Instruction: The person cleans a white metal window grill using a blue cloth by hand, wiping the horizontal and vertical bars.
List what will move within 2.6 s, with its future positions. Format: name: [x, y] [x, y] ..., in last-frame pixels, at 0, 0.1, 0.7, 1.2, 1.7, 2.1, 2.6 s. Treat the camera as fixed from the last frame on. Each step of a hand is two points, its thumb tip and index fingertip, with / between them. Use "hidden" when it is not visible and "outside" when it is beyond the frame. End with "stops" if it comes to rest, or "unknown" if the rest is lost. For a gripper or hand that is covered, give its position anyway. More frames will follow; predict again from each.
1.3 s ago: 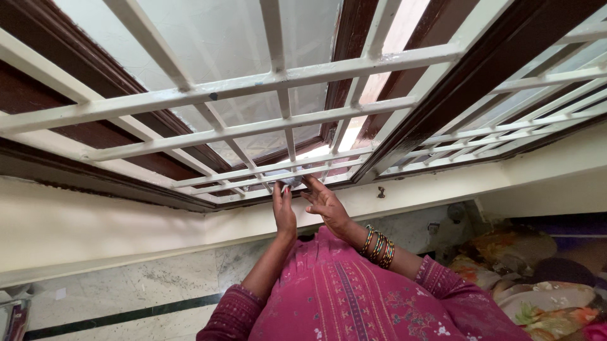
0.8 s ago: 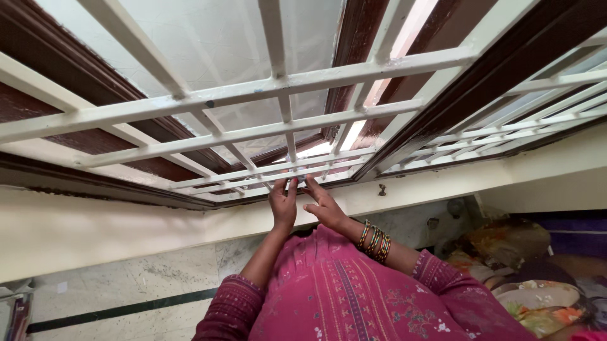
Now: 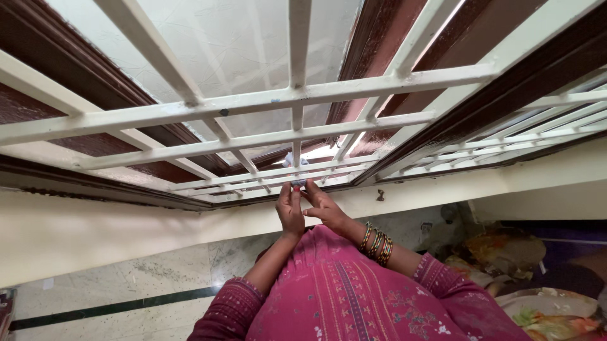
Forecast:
left hand: [297, 189]/[299, 181] [295, 190]/[294, 182] [294, 188]/[290, 179] [291, 189]/[287, 179] [294, 192]/[290, 184] stops

